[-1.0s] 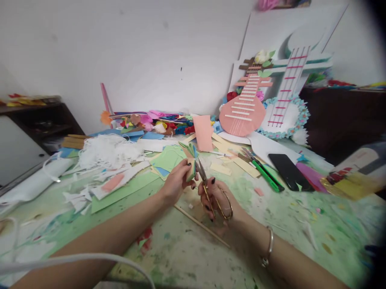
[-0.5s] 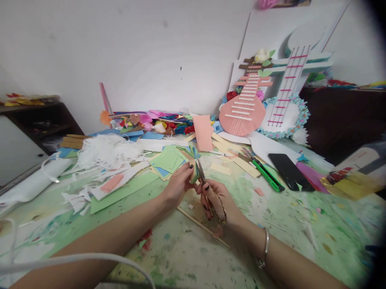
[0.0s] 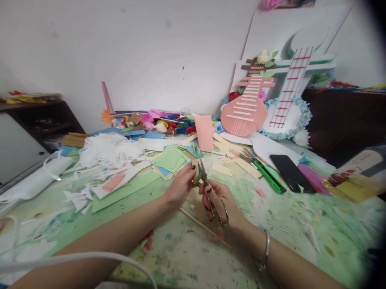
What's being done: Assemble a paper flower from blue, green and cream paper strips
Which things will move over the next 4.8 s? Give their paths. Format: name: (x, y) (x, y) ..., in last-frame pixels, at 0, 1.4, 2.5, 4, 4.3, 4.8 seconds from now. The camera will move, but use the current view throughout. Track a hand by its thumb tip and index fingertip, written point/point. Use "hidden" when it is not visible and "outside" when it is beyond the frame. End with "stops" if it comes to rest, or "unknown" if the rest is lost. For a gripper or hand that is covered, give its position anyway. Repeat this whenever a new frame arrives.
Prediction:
folded blue, green and cream paper bundle: (196, 169) (195, 165) (197, 167) (208, 178) (203, 172) (202, 180)
gold-handled scissors: (211, 194) (210, 193) (210, 198) (225, 177) (236, 173) (238, 174)
left hand: (199, 167)/(202, 172) (199, 165)/(196, 174) (202, 166)/(196, 174) (200, 187)/(199, 186) (195, 178)/(195, 177) (194, 182)/(197, 181)
right hand: (205, 184)/(201, 193) (196, 189)/(202, 197) (202, 185)/(200, 199) (219, 173)/(215, 173) (235, 162)/(235, 149) (202, 182)/(197, 179)

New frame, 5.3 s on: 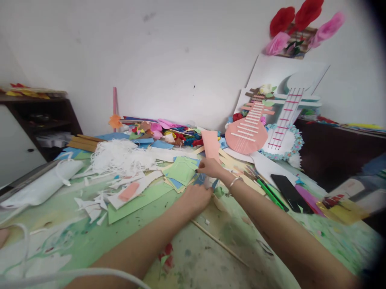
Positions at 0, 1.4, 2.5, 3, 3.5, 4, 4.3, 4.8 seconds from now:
folded blue, green and cream paper bundle: (211, 189) (210, 177) (234, 220) (237, 217) (229, 189) (230, 184) (229, 186) (228, 188)
thin white tie strip: hidden (219, 185) (236, 206) (249, 202) (232, 193) (232, 193) (232, 195) (236, 197)
left hand: (207, 195)/(208, 193) (210, 184)/(207, 179) (230, 223)/(223, 221) (227, 216)/(227, 214) (233, 194)/(226, 201) (232, 187)/(234, 191) (230, 189)/(234, 193) (226, 187)/(235, 198)
right hand: (199, 171)/(200, 171) (228, 203)/(217, 199) (237, 194)/(231, 198) (251, 193)/(246, 200) (248, 204)/(242, 206) (234, 199)/(230, 202) (236, 206)/(232, 204) (242, 204)/(241, 204)

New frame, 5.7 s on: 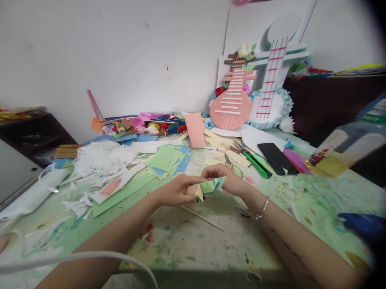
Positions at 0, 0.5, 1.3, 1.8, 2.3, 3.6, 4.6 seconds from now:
folded blue, green and cream paper bundle: (204, 189) (190, 164) (191, 166) (190, 165) (193, 168) (195, 172) (199, 186)
left hand: (202, 199)/(209, 193) (195, 175)/(185, 185) (199, 176)/(201, 178) (188, 161)/(185, 184) (193, 170)/(197, 178) (196, 167)/(195, 174) (197, 180)/(194, 187)
right hand: (205, 187)/(203, 185) (203, 178)/(205, 181) (204, 175)/(206, 178) (205, 174)/(207, 176) (203, 176)/(201, 173) (198, 179)/(198, 183) (203, 180)/(204, 182)

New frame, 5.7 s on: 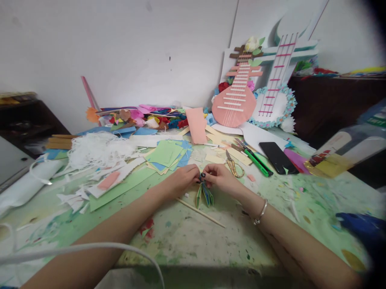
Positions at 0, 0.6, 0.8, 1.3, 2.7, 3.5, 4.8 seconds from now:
left hand: (200, 179)/(198, 181) (198, 178)/(198, 181) (195, 180)/(199, 181) (192, 180)/(200, 179) (199, 174)/(197, 179) (201, 182)/(205, 182) (201, 171)/(202, 177)
right hand: (200, 176)/(204, 179) (198, 174)/(203, 178) (202, 177)/(202, 176) (204, 175)/(203, 173) (215, 183)/(203, 178) (208, 176)/(207, 172) (201, 177)/(202, 176)

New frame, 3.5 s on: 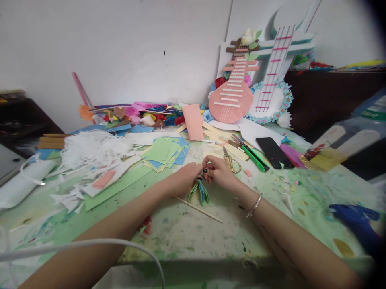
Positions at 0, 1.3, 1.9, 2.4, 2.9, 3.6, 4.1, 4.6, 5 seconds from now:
left hand: (198, 178)/(202, 178) (198, 167)/(199, 173) (196, 165)/(197, 170) (196, 172)/(201, 174) (196, 176)/(196, 179) (202, 190)/(217, 183) unknown
right hand: (205, 172)/(204, 168) (198, 174)/(199, 172) (198, 176)/(199, 176) (197, 176)/(200, 175) (197, 177)/(199, 176) (199, 179)/(201, 177) (197, 179)/(199, 177) (201, 179)/(199, 178) (203, 177)/(197, 178)

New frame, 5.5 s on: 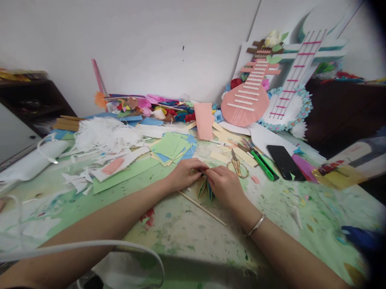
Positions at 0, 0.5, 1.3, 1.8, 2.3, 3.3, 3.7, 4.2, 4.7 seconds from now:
left hand: (201, 173)/(209, 171) (204, 172)/(209, 173) (197, 176)/(199, 179) (202, 179)/(206, 184) (206, 181)/(207, 186) (200, 178)/(202, 181) (201, 177)/(202, 179) (200, 178)/(201, 182) (203, 175)/(204, 177)
right hand: (208, 175)/(205, 175) (210, 173)/(207, 177) (214, 177)/(215, 179) (215, 178)/(215, 179) (215, 177)/(215, 178) (213, 175)/(212, 174) (209, 171)/(213, 173) (207, 172)/(211, 175) (208, 175)/(207, 174)

